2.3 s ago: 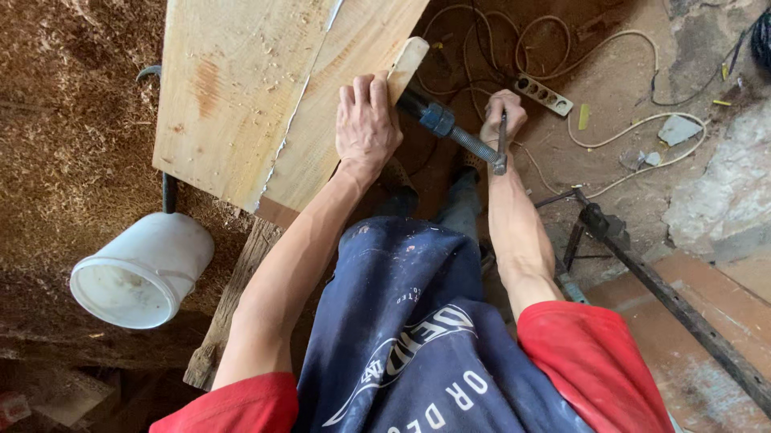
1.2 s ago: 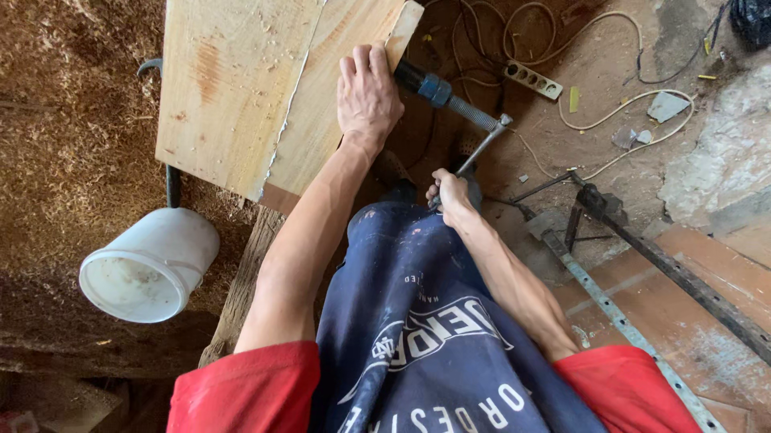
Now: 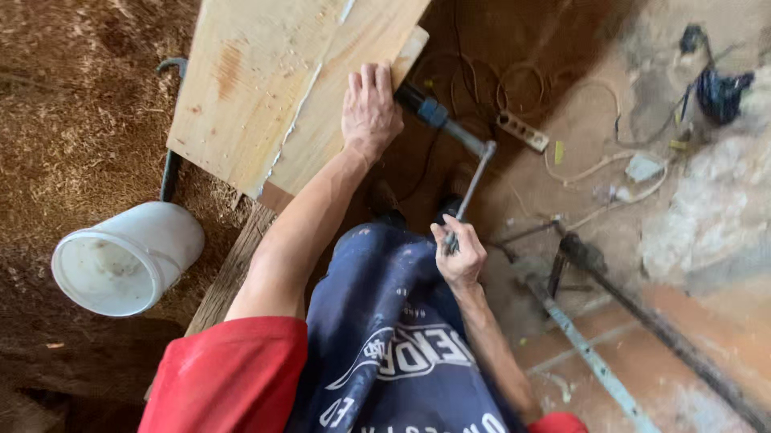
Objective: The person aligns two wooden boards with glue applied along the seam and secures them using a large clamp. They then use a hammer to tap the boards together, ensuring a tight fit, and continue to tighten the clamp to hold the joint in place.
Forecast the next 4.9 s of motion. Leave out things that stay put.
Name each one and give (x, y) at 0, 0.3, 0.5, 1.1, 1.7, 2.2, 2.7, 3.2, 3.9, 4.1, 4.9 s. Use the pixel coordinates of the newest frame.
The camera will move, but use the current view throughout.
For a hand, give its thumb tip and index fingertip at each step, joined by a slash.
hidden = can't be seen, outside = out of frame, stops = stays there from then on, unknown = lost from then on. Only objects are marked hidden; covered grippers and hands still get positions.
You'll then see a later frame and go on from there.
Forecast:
metal clamp screw with sliding handle: (483, 152) (480, 145) (479, 148) (464, 157) (429, 157) stops
claw hammer: (171, 167) (171, 167) (171, 167) (171, 167) (178, 130) (182, 108) (83, 189) (264, 152) (291, 200) (302, 201) (295, 197)
left hand: (390, 105)/(385, 65) (385, 98)/(382, 58) (386, 101)/(383, 61) (386, 108)/(375, 67) (292, 243)/(284, 241) (281, 267)/(281, 262) (274, 243)/(282, 235) (249, 206)/(253, 195) stops
right hand: (431, 229)/(451, 213) (442, 207)/(444, 210) (465, 196)/(462, 206) (472, 176)/(472, 186) (304, 235)/(283, 199) (146, 164)/(151, 136) (73, 230)/(81, 201) (266, 213)/(276, 206) (289, 231)/(285, 214) (301, 226)/(301, 210) (291, 227)/(291, 210)

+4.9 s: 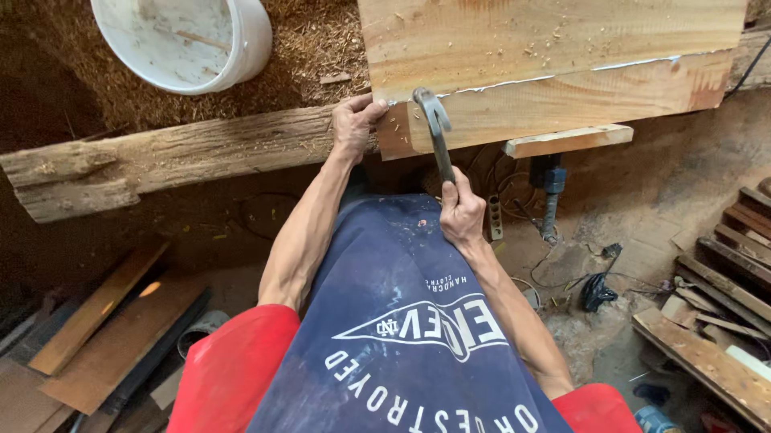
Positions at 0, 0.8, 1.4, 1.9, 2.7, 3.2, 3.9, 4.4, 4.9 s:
claw hammer: (440, 147) (690, 145) (680, 113) (703, 113) (678, 102) (476, 142) (432, 126) (421, 120) (432, 114)
left hand: (383, 103)/(383, 95) (365, 104)/(362, 109) (389, 98)/(386, 100) (384, 99)/(380, 101) (369, 97)/(363, 88) (363, 87)/(361, 76) (364, 85)/(364, 75) stops
right hand: (444, 178)/(448, 162) (688, 174)/(670, 161) (693, 130)/(672, 126) (698, 135)/(676, 132) (674, 134)/(653, 130) (496, 174)/(494, 156) (446, 158)/(445, 140) (444, 153)/(443, 136) (457, 147)/(455, 130)

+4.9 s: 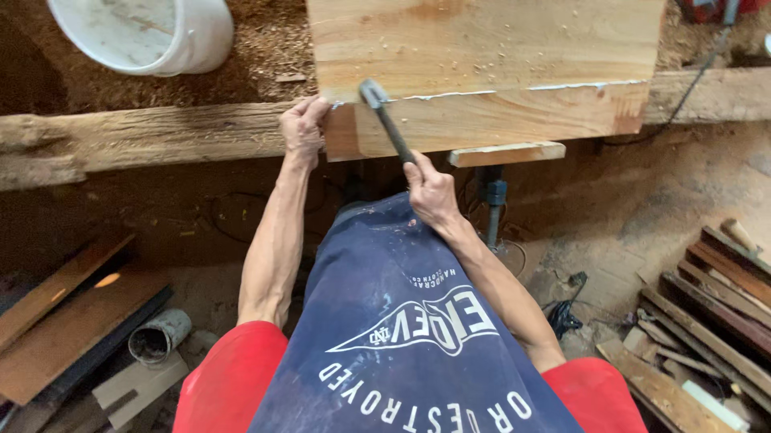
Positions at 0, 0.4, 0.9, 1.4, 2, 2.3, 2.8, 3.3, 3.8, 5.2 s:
claw hammer: (393, 132) (386, 138) (395, 144) (385, 146) (611, 143) (602, 134) (542, 81) (413, 16) outside outside
left hand: (323, 100)/(328, 93) (324, 98)/(329, 96) (321, 100)/(324, 97) (321, 101)/(325, 96) (324, 97)/(321, 95) (326, 100)/(326, 99) (311, 100)/(308, 91) (297, 109)/(308, 102) (303, 113)/(319, 109) (304, 125)/(325, 108)
right hand: (409, 164)/(410, 148) (416, 168)/(418, 150) (406, 171)/(405, 155) (397, 173)/(395, 157) (627, 162)/(614, 154) (629, 150)/(618, 147) (538, 112)/(546, 78) outside (461, 106)/(486, 62) (348, 132)/(324, 83)

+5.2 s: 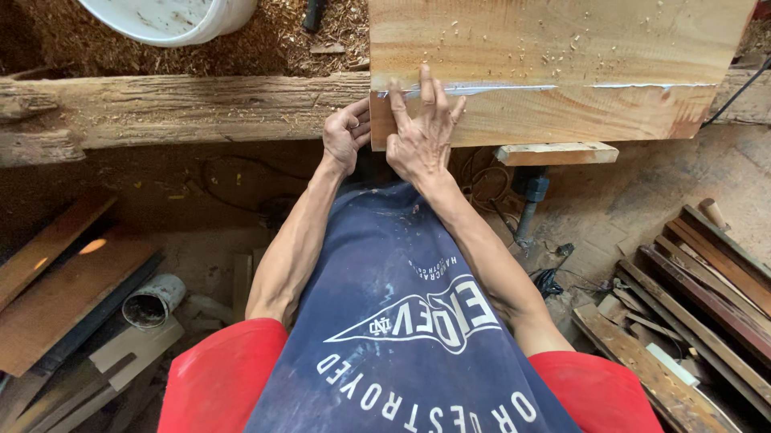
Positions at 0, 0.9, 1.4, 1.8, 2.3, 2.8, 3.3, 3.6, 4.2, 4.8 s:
left hand: (354, 118)/(374, 97) (350, 110)/(358, 109) (361, 108)/(359, 96) (371, 103)/(376, 109) (370, 104)/(375, 107) (358, 100)/(360, 92) (368, 75)/(365, 66) (361, 73)/(369, 72) (370, 78)/(371, 66) (478, 138)/(486, 110)
right hand: (404, 133)/(393, 81) (621, 126)/(666, 96) (627, 131)/(658, 94) (612, 129)/(617, 99) (682, 132)/(705, 105) (648, 109)/(659, 92) (459, 113)/(504, 69) (408, 135)/(441, 90) (439, 135)/(473, 103) (618, 134)/(634, 111)

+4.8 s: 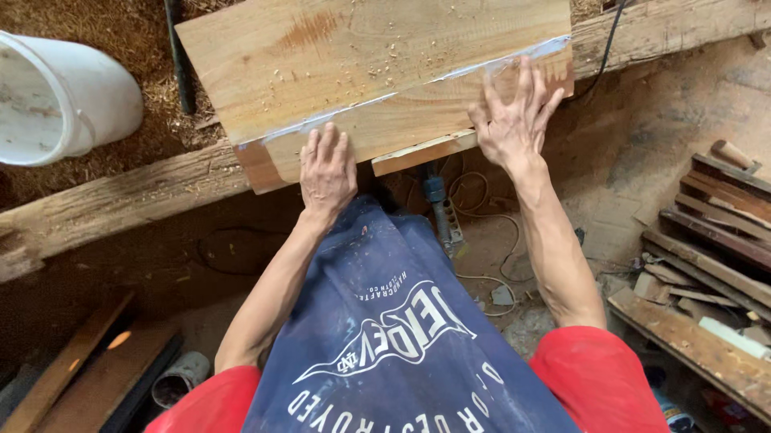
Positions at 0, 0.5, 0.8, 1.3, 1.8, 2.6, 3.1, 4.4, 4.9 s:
metal clamp screw with sliding handle: (450, 226) (450, 226) (451, 232) (467, 241) (458, 221) (466, 236) (458, 236) (477, 244) (473, 252)
left hand: (347, 160)/(339, 135) (350, 195)/(339, 171) (411, 195)/(402, 152) (431, 193)/(467, 148) (438, 159)/(468, 147) (453, 166)/(484, 148) (448, 170)/(480, 153) (476, 174)/(502, 159) (467, 172)/(484, 147)
right hand: (471, 107)/(487, 79) (492, 193)/(498, 182) (462, 237)/(464, 217) (440, 229)/(464, 229) (445, 205)/(453, 202) (455, 193)/(456, 196) (445, 206)/(444, 204) (409, 229)/(410, 231) (410, 236)/(416, 235)

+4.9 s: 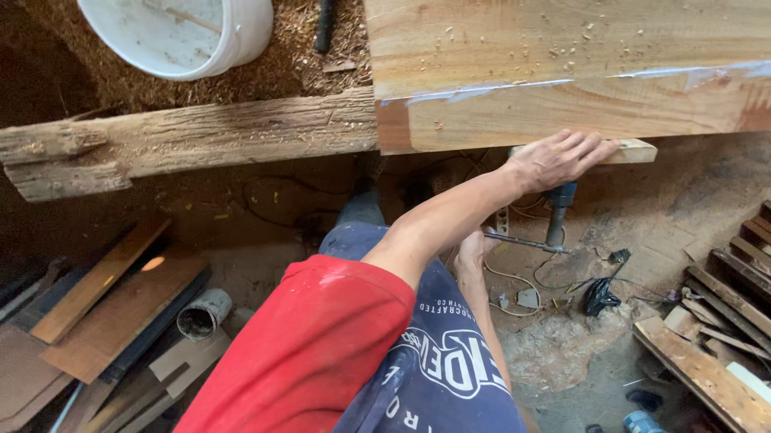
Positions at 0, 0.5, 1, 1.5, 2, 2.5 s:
metal clamp screw with sliding handle: (552, 242) (535, 245) (523, 235) (533, 237) (542, 243) (556, 256)
left hand: (582, 159)/(617, 137) (548, 170)/(601, 147) (553, 159)/(599, 145) (552, 160)/(600, 142) (555, 164)/(604, 144) (545, 160)/(591, 143)
right hand: (480, 215)/(485, 215) (473, 229)/(478, 222) (474, 226)/(475, 224) (490, 229)/(493, 220) (558, 249)/(559, 246) (667, 281)/(659, 285)

